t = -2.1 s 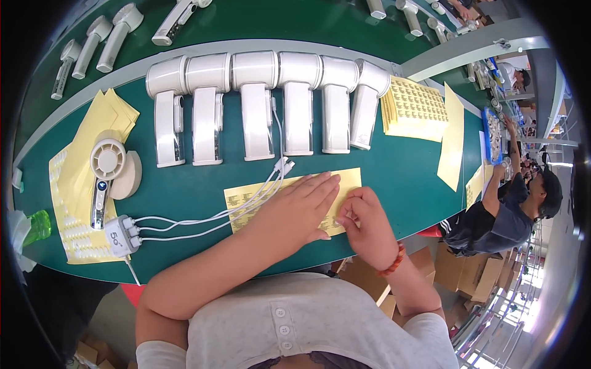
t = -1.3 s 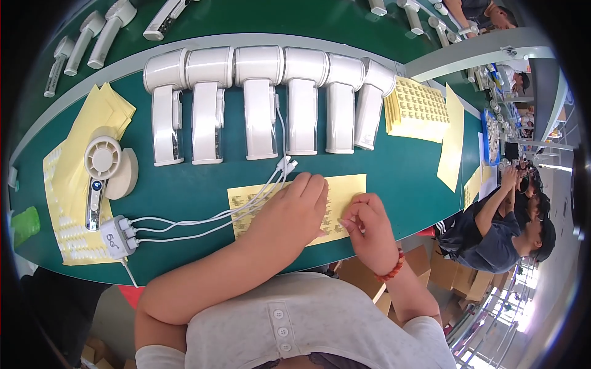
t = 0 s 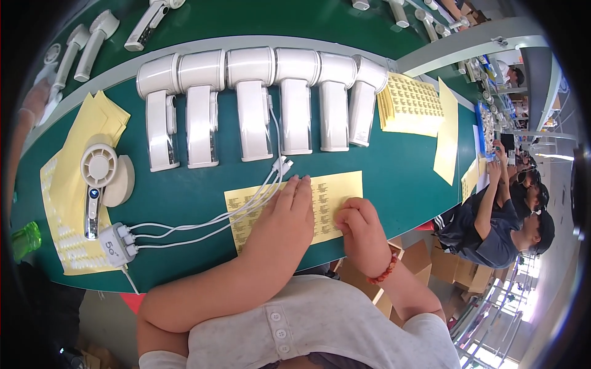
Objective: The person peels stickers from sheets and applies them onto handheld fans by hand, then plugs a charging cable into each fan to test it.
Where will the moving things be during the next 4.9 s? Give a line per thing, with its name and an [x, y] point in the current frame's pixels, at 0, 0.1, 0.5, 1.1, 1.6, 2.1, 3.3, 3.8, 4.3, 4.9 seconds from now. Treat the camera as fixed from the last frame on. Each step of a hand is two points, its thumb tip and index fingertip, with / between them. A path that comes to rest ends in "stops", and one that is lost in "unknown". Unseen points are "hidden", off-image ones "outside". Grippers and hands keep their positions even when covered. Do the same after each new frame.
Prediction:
yellow sticker sheet: [294, 209] [294, 209] [295, 210] [297, 210] [297, 212] [295, 221] stops
left hand: [300, 230]/[305, 186] [301, 230]/[306, 186] [301, 230]/[305, 185] [302, 232]/[305, 186] [303, 231]/[304, 186] [296, 233]/[307, 201] stops
right hand: [343, 225]/[341, 221] [344, 229]/[344, 225] [368, 215]/[370, 210] [348, 140]/[350, 132] [349, 157]/[354, 153] [331, 194]/[334, 191] [313, 139]/[318, 136] [330, 181]/[332, 177] [329, 203]/[330, 199] [276, 146]/[281, 143]

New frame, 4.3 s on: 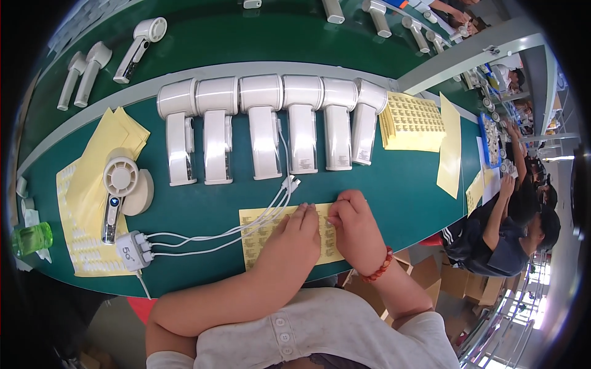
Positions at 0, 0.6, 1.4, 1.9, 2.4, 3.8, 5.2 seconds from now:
right hand: [335, 219]/[335, 216] [284, 166]/[288, 164] [311, 180]/[312, 174] [336, 226]/[339, 223] [342, 220]/[344, 217] [256, 179]/[257, 171] [335, 227]/[337, 222]

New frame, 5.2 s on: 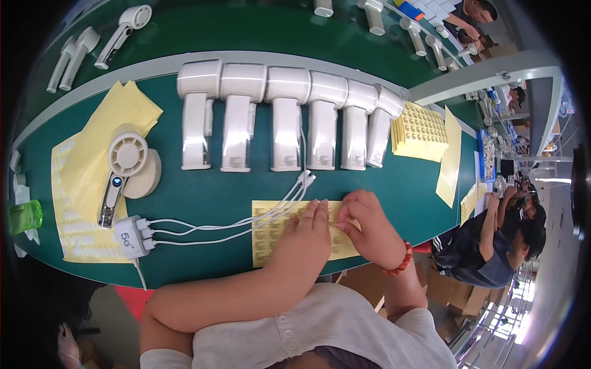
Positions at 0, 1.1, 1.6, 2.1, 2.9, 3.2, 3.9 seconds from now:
yellow sticker sheet: [312, 232] [311, 230] [316, 216] [313, 215] [313, 216] [313, 213] [322, 216]
left hand: [308, 242]/[322, 211] [312, 236]/[322, 207] [328, 242]/[326, 198] [327, 244]/[326, 198] [326, 244]/[326, 198] [327, 241]/[326, 196] [321, 228]/[331, 205]
right hand: [343, 225]/[347, 220] [346, 232]/[347, 222] [361, 218]/[363, 211] [349, 220]/[356, 212] [345, 230]/[350, 224] [354, 231]/[360, 224] [209, 145]/[217, 140]

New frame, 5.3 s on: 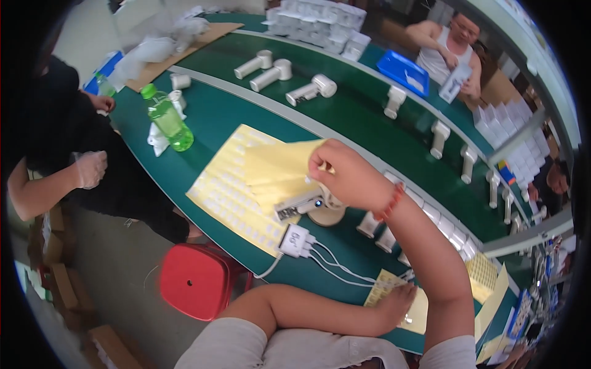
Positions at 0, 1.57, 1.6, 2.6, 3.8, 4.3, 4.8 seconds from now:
white multi-head charging cable: [355, 278] [355, 278] [355, 278] [355, 278] [355, 278] [355, 283] [376, 288]
white handheld fan: [372, 220] [372, 220] [372, 220] [372, 220] [362, 197] [401, 198] [423, 193]
left hand: [398, 321]/[410, 294] [404, 264]/[405, 250] [405, 265]/[407, 251] [385, 312]/[396, 293] [369, 216]/[347, 179] [390, 194]/[406, 196] [409, 175]/[429, 187]
right hand: [314, 173]/[318, 172] [239, 175]/[237, 171] [239, 173]/[238, 170] [412, 294]/[416, 293] [387, 289]/[396, 274] [394, 286]/[403, 280] [392, 292]/[405, 275]

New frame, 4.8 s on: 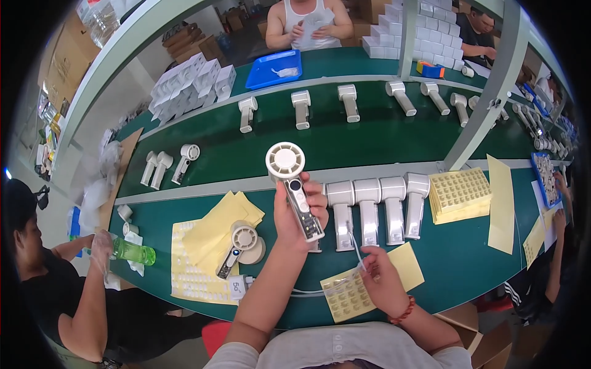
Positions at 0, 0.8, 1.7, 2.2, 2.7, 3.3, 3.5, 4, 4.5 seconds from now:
white multi-head charging cable: [342, 281] [334, 261] [312, 285] [318, 287] [358, 279] stops
white handheld fan: [295, 189] [275, 180] [275, 183] [282, 169] [285, 149] stops
white handheld fan: [316, 212] [316, 212] [316, 212] [316, 212] [316, 212] [312, 210] [304, 204] [342, 240] [337, 280]
white handheld fan: [416, 204] [416, 204] [416, 204] [416, 204] [416, 204] [422, 203] [425, 204] [394, 234] [389, 273]
left hand: [275, 182]/[303, 175] [263, 171]/[277, 162] [276, 201]/[290, 174] [266, 160]/[287, 157] [288, 144]/[278, 154] [322, 222]/[289, 202] [306, 204]/[305, 203] [343, 258]/[342, 222] [325, 282]/[349, 303]
right hand: [361, 276]/[361, 254] [316, 217]/[305, 229] [309, 238]/[299, 250] [310, 252]/[293, 240] [409, 254]/[413, 246] [417, 207]/[427, 196] [423, 205]/[420, 195] [376, 254]/[381, 222] [384, 290]/[395, 312]

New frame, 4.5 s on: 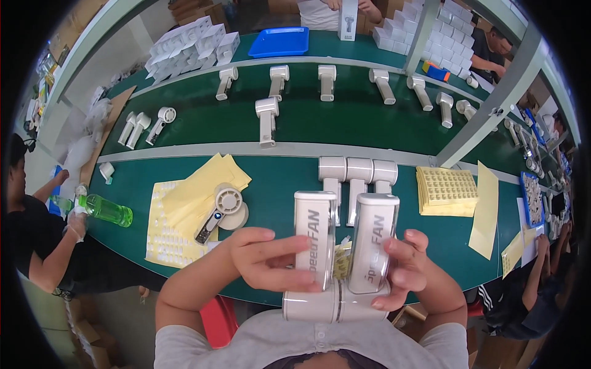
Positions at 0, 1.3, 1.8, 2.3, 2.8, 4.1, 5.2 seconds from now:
white handheld fan: [267, 121] [267, 121] [267, 121] [267, 121] [267, 121] [267, 121] [249, 119]
white handheld fan: [313, 254] [303, 179] [308, 176] stops
white handheld fan: [332, 184] [332, 184] [341, 185] [347, 189] [367, 228] [345, 192] [334, 188]
white handheld fan: [384, 182] [384, 182] [394, 189] [390, 204] [417, 228] [408, 194] [398, 187]
white handheld fan: [371, 254] [410, 195] [418, 193] stops
left hand: [298, 257]/[322, 283] [294, 175]/[290, 173] [345, 206]/[330, 166] [357, 207]/[352, 188] [348, 229]/[363, 196] [358, 196]/[337, 179] [254, 109]/[232, 122]
right hand: [359, 274]/[370, 298] [411, 199]/[416, 194] [379, 206]/[399, 172] [387, 209]/[373, 203] [385, 232]/[395, 206] [413, 199]/[406, 196] [360, 204]/[377, 191]

